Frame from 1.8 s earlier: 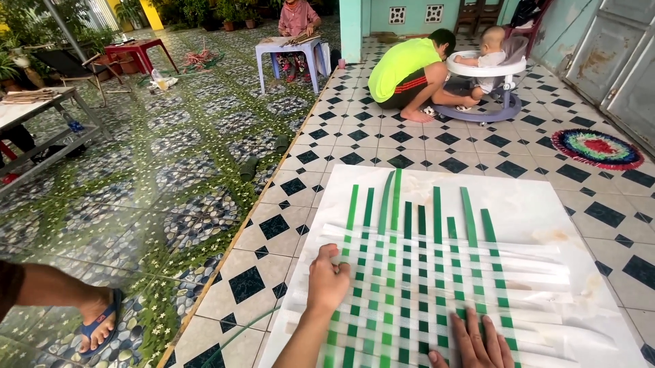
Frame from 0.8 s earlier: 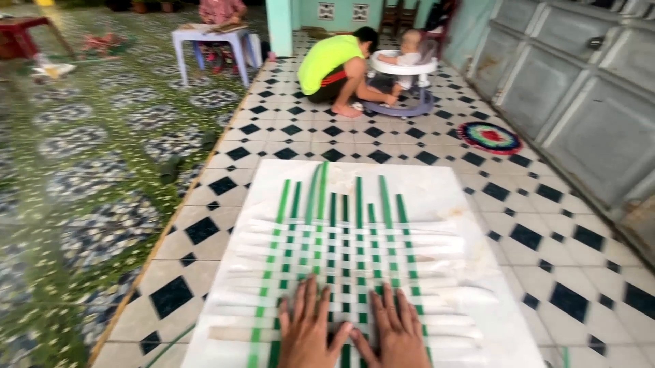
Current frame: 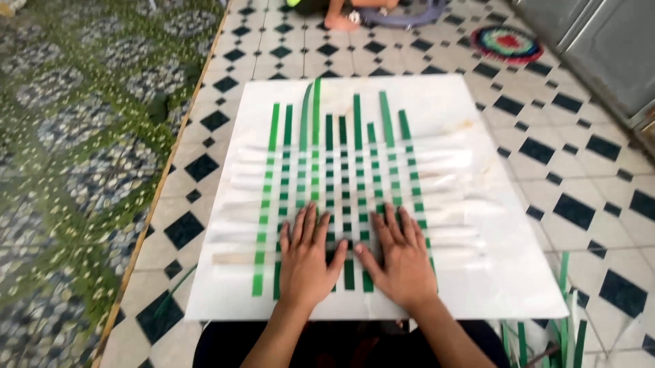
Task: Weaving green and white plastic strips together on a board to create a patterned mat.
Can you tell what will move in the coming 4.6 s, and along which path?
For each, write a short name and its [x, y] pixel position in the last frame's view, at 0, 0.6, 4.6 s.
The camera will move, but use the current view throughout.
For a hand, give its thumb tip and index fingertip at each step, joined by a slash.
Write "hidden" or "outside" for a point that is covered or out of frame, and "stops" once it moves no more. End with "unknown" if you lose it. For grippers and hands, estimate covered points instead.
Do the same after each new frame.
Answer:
left hand: [345, 241]/[329, 213] [343, 245]/[328, 215] [409, 274]/[404, 266]
right hand: [357, 248]/[374, 211] [346, 215]/[371, 182] unknown

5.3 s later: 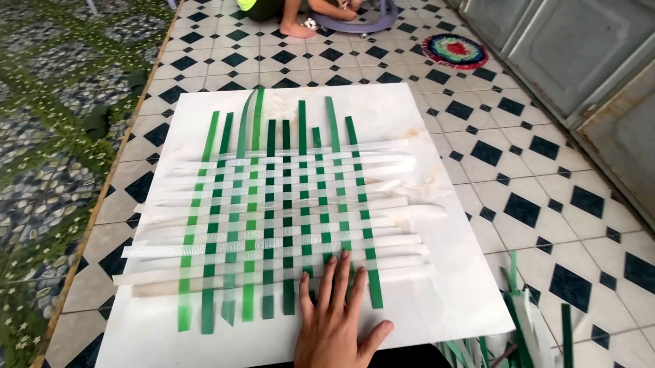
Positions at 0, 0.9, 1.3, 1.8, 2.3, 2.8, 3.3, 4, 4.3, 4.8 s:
bunch of loose green and white plastic strips: hidden [477, 183] [438, 175] [434, 154] [436, 157] [434, 168] [456, 178] [435, 177] [438, 178] [440, 179]
left hand: [392, 321]/[363, 269] [390, 313]/[356, 265] [363, 277]/[357, 265] [362, 274]/[357, 263] [366, 277]/[357, 262] [360, 272]/[356, 265] [388, 310]/[355, 264] stops
right hand: [630, 322]/[615, 316] [469, 173]/[465, 169] [432, 165]/[440, 155] [425, 134]/[424, 131] [430, 135]/[432, 136] [427, 166]/[436, 161] [451, 180]/[451, 174] [417, 173]/[430, 161] [449, 173]/[438, 169] [457, 180]/[446, 175]

